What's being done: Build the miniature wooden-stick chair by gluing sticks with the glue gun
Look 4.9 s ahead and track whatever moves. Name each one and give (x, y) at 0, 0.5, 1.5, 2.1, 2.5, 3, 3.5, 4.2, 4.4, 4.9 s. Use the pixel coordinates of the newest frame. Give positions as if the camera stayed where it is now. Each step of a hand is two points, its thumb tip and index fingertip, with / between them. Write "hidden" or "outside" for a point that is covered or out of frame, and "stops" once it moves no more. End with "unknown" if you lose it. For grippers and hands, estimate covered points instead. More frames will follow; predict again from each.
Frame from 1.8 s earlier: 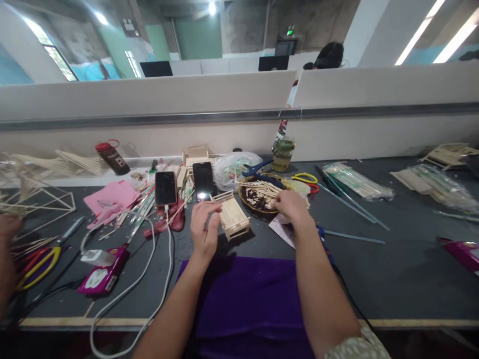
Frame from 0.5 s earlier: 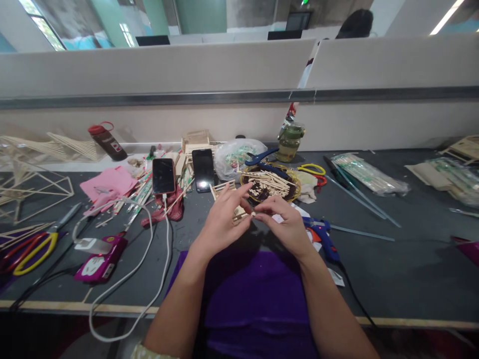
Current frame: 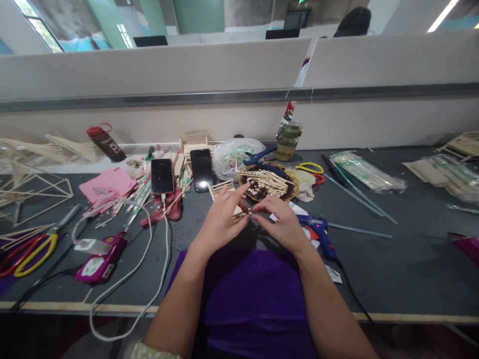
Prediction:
miniature wooden-stick chair: (228, 197) (229, 198) (233, 197) (238, 197) stops
right hand: (253, 214)/(252, 214) (254, 216)/(253, 218) (250, 215)/(250, 218) (252, 215)/(248, 199) (251, 215)/(246, 197) (251, 215)/(246, 196) (251, 215)/(248, 195) (254, 215)/(249, 197) (254, 214)/(249, 196) (252, 214)/(248, 192)

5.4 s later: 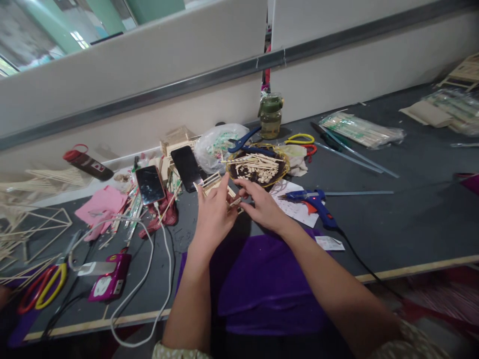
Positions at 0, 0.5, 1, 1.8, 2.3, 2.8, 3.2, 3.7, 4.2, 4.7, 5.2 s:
miniature wooden-stick chair: (222, 193) (222, 194) (224, 195) (224, 195) (224, 196) (221, 199) (218, 200) (215, 200) (213, 199) (215, 198) (219, 195)
left hand: (233, 206)/(230, 174) (228, 211)/(226, 176) (227, 210)/(227, 176) (228, 209)/(228, 176) (228, 204)/(216, 174) (207, 194)/(199, 181) (199, 195)/(199, 181) (226, 208)/(221, 180) (229, 209)/(227, 181) stops
right hand: (242, 203)/(232, 183) (242, 204)/(232, 184) (242, 204)/(232, 184) (242, 204)/(232, 184) (242, 204)/(232, 184) (242, 205)/(232, 186) (238, 207)/(229, 188) (233, 208)/(227, 189) (235, 208)/(228, 188) (236, 207)/(228, 186) (241, 204)/(231, 182)

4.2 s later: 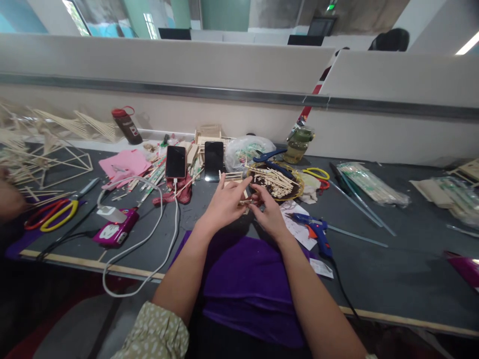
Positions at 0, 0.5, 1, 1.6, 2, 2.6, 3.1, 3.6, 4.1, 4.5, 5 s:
blue hot glue gun: (315, 225) (315, 225) (315, 225) (315, 225) (315, 225) (318, 222) (322, 220) (328, 224) (326, 224) (329, 225) (332, 222)
right hand: (250, 205)/(250, 186) (251, 205)/(251, 185) (257, 204)/(256, 182) (288, 194)/(291, 178) (325, 234)/(328, 235) (321, 234)/(324, 228) (324, 230)/(327, 226) (325, 235)/(333, 231) (319, 234)/(329, 232) (316, 233)/(328, 229) (319, 228)/(330, 223)

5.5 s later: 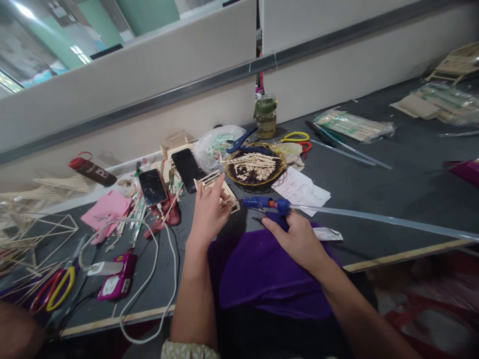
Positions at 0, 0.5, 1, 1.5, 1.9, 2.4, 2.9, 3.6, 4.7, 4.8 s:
blue hot glue gun: (274, 208) (262, 205) (261, 206) (261, 205) (261, 206) (262, 207) (263, 207) (269, 205) stops
right hand: (266, 218)/(265, 214) (258, 215)/(260, 213) (258, 215)/(259, 212) (258, 215)/(260, 213) (259, 216)/(261, 214) (260, 216)/(262, 214) (259, 216)/(261, 213) (261, 216)/(263, 218) (257, 212)/(261, 217) (257, 212)/(261, 217)

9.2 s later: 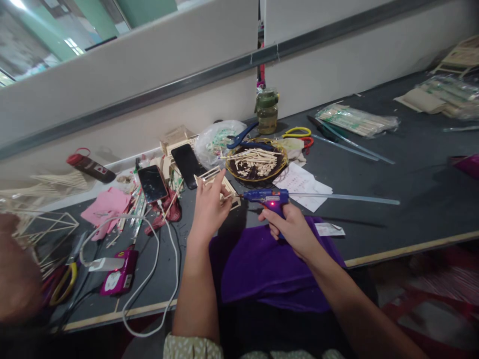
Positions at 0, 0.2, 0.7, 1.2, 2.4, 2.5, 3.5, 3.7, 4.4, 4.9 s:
blue hot glue gun: (272, 199) (272, 199) (271, 199) (268, 200) (268, 202) (269, 202) (286, 195) (303, 189) (325, 190) (319, 193)
right hand: (263, 208)/(263, 214) (262, 208)/(262, 213) (261, 209)/(262, 214) (258, 210)/(260, 215) (258, 211)/(263, 215) (258, 211)/(262, 215) (274, 203)/(272, 207) (291, 197)/(291, 198) (317, 197)/(320, 195) (326, 195)/(332, 197)

